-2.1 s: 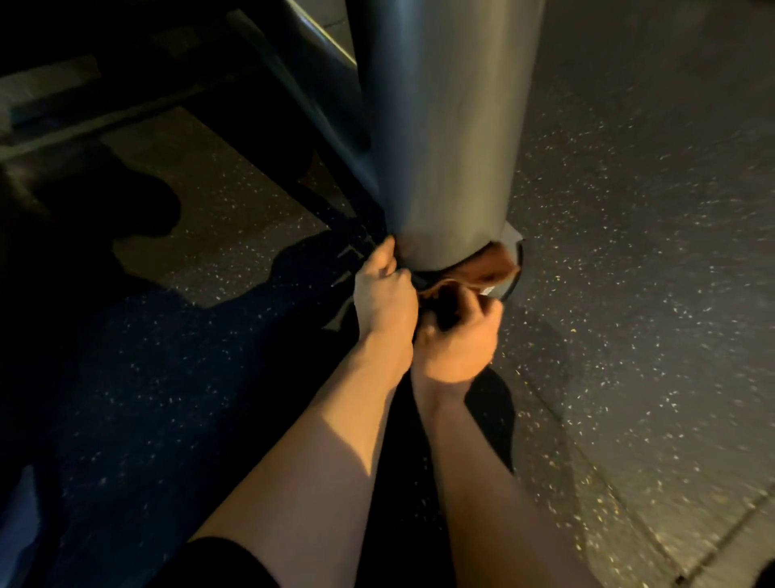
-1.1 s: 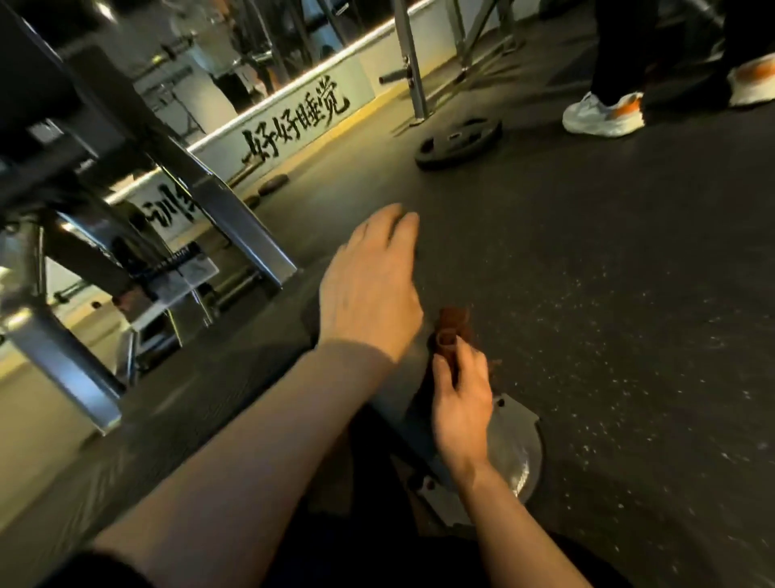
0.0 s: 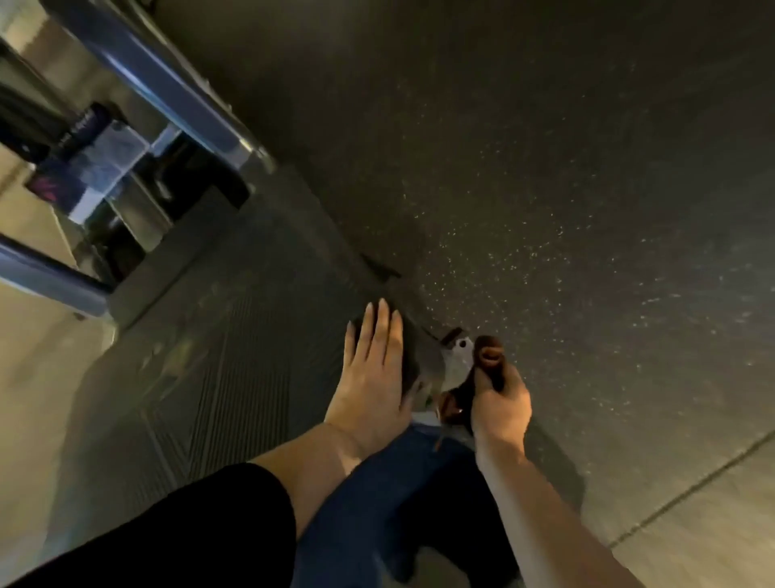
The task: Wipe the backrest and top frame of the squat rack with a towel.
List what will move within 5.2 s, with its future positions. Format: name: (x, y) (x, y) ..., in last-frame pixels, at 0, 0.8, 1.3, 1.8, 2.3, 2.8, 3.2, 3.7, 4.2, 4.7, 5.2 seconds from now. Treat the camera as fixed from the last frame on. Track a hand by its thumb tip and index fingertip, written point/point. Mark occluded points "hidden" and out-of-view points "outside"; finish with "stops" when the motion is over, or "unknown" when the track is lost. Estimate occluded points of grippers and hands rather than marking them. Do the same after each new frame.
brown towel: (482, 366) (420, 286) (441, 220) (433, 265) (378, 309) (345, 253) (337, 250) (339, 251) (328, 242) (314, 227) (308, 214)
left hand: (418, 374)/(389, 312) (445, 338)/(381, 306) (429, 217)/(416, 230) (435, 276)/(431, 276) (429, 318)/(404, 335) (404, 295)/(371, 315) (389, 285)/(358, 307) (381, 266)/(345, 277) (364, 247)/(329, 254) (355, 240)/(320, 236) (365, 253)/(321, 228)
right hand: (481, 369)/(476, 355) (412, 288)/(403, 270) (439, 209)/(415, 213) (427, 261)/(414, 257) (401, 324)/(391, 341) (360, 279)/(345, 283) (349, 256)/(330, 260) (356, 255)/(336, 261) (343, 253)/(320, 251) (324, 235)/(312, 238) (317, 223)/(307, 227)

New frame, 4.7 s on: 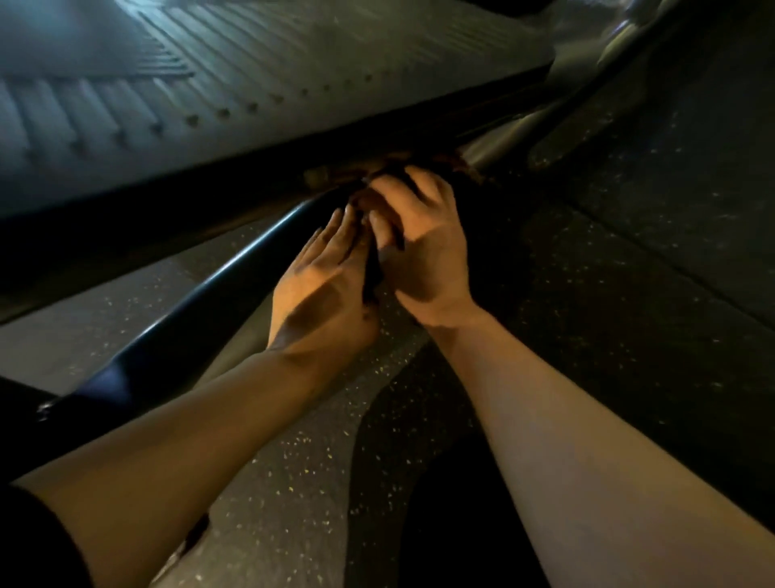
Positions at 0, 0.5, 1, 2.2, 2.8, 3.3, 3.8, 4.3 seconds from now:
brown towel: (400, 182) (438, 161) (321, 236) hidden outside outside (44, 488) (74, 415)
left hand: (383, 285)/(372, 198) (352, 311)/(378, 194) (304, 383)/(267, 295) outside outside outside outside outside
right hand: (382, 208)/(375, 182) (412, 186)/(404, 166) (292, 288)/(280, 253) unknown

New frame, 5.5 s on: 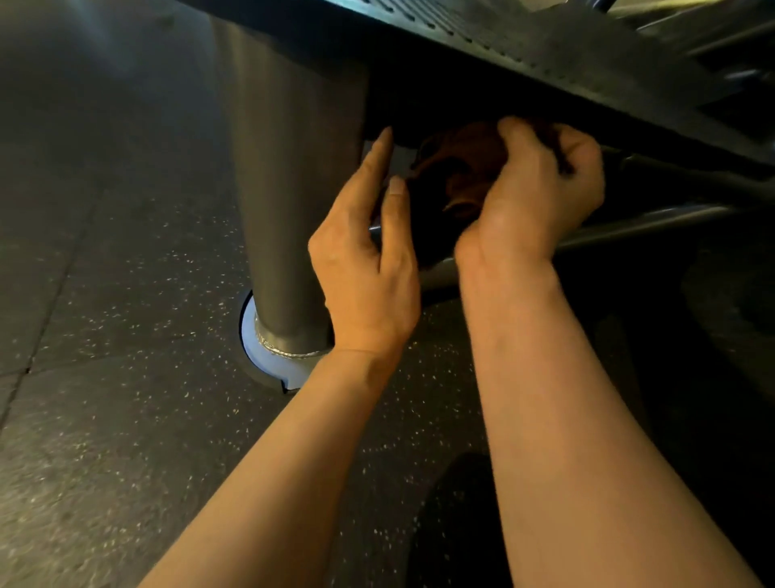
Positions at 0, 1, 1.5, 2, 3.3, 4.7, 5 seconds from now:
brown towel: (458, 170) (565, 160) (573, 206) (679, 185) outside (598, 205) (495, 208)
left hand: (383, 183)/(372, 139) (518, 186)/(527, 138) (559, 205)/(580, 164) (703, 163)/(765, 112) (710, 187)/outside (570, 286)/(645, 233) (428, 304)/(435, 230)
right hand: (492, 126)/(520, 123) (538, 167)/(555, 139) (590, 207)/(613, 173) (663, 172)/(684, 161) (729, 170)/outside (568, 213)/(612, 193) (459, 232)/(462, 232)

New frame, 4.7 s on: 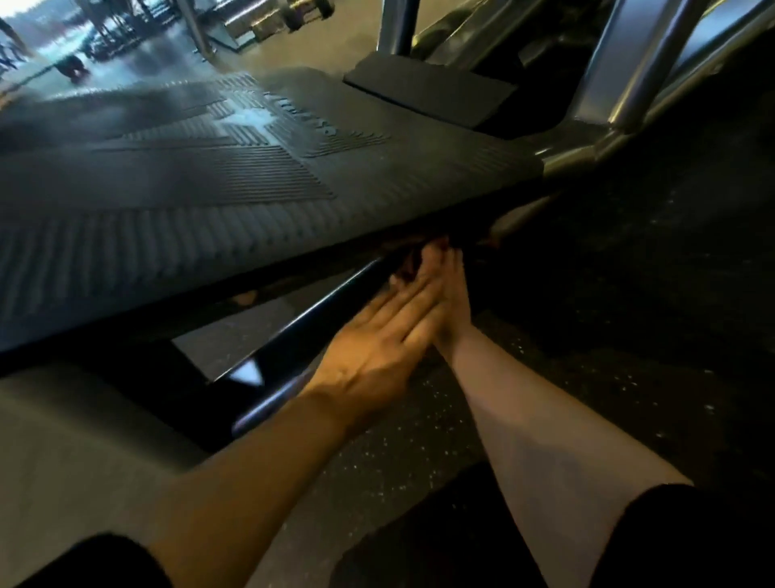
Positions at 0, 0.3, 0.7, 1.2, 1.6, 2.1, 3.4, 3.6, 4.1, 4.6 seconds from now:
brown towel: (426, 252) (339, 295) (407, 250) (261, 336) (237, 407) (250, 447) (166, 462) (168, 435) (199, 403) (100, 465)
left hand: (407, 356)/(439, 290) (307, 414)/(285, 346) (302, 416)/(274, 354) (270, 475)/(257, 427) (193, 508)/(121, 468) (188, 535)/(153, 498) (181, 497)/(173, 447) (169, 465)/(162, 420) (196, 418)/(215, 393) (89, 456)/(93, 425)
right hand: (403, 272)/(435, 236) (313, 333)/(325, 324) (381, 268)/(396, 262) (258, 362)/(255, 342) (234, 428)/(226, 387) (236, 493)/(235, 466) (181, 511)/(172, 462) (174, 478)/(152, 435) (169, 470)/(159, 432) (112, 496)/(91, 463)

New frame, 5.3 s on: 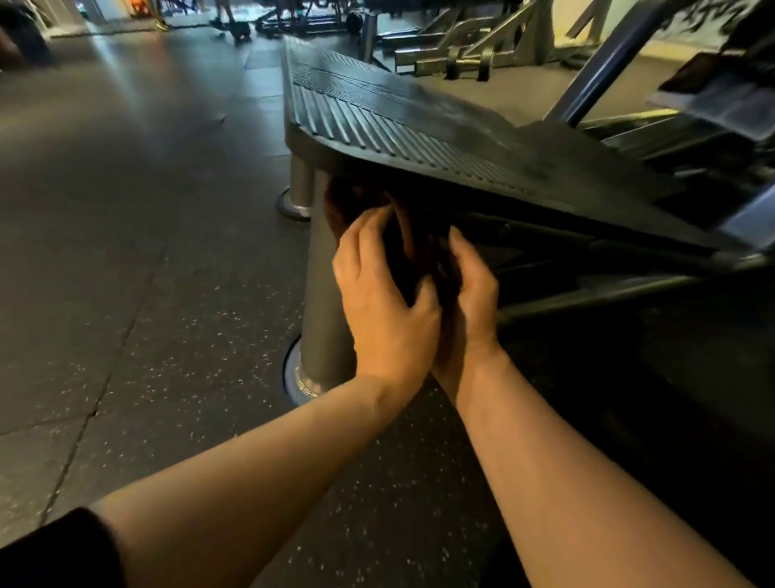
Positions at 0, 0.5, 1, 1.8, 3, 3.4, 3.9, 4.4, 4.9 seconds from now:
brown towel: (406, 230) (422, 281) (407, 317) (619, 279) outside (742, 219) (717, 206) (708, 212) outside
left hand: (422, 276)/(392, 212) (401, 339)/(398, 304) (409, 352)/(414, 336) (572, 321)/(576, 273) (708, 242)/(714, 215) (715, 240)/(711, 217) (712, 239)/(711, 221) (707, 239)/(710, 221) outside/(745, 203)
right hand: (447, 236)/(412, 229) (422, 298)/(411, 289) (405, 322)/(403, 322) (622, 285)/(636, 273) outside (723, 228)/(717, 228) (718, 218)/(706, 218) (711, 222)/(694, 219) outside

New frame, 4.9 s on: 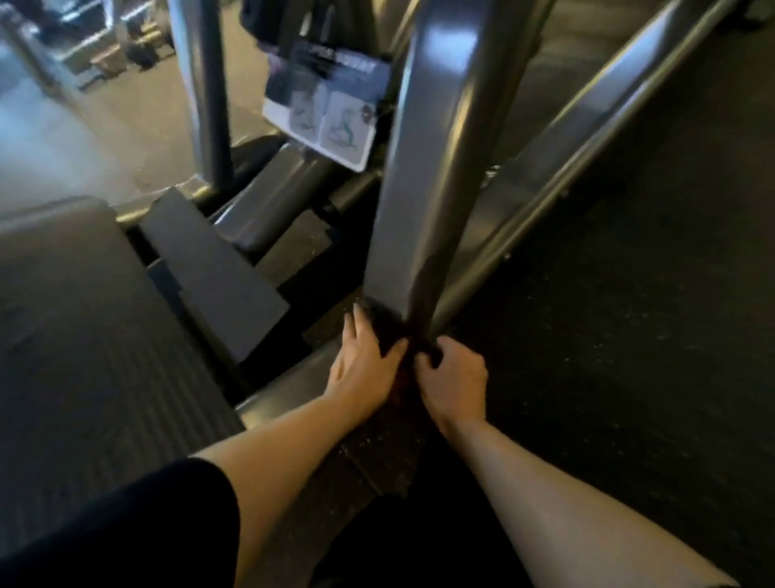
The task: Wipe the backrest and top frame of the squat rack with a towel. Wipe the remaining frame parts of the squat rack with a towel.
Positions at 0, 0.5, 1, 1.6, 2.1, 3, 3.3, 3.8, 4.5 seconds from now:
brown towel: (414, 370) (443, 292) (442, 281) (446, 288) (442, 197) (256, 217) (228, 221) (251, 232) (286, 145)
left hand: (404, 337)/(362, 295) (426, 311)/(364, 273) (428, 356)/(453, 310) (429, 358)/(456, 305) (480, 226)/(432, 148) (262, 228)/(233, 201) (212, 230)/(202, 204) (244, 246)/(238, 219) (274, 155)/(272, 132)
right hand: (418, 346)/(415, 346) (447, 292)/(436, 268) (437, 259)/(422, 256) (449, 303)/(431, 273) (453, 184)/(420, 180) (359, 233)/(376, 210) (348, 232)/(358, 234) (349, 240)/(354, 237) (324, 158)/(307, 96)

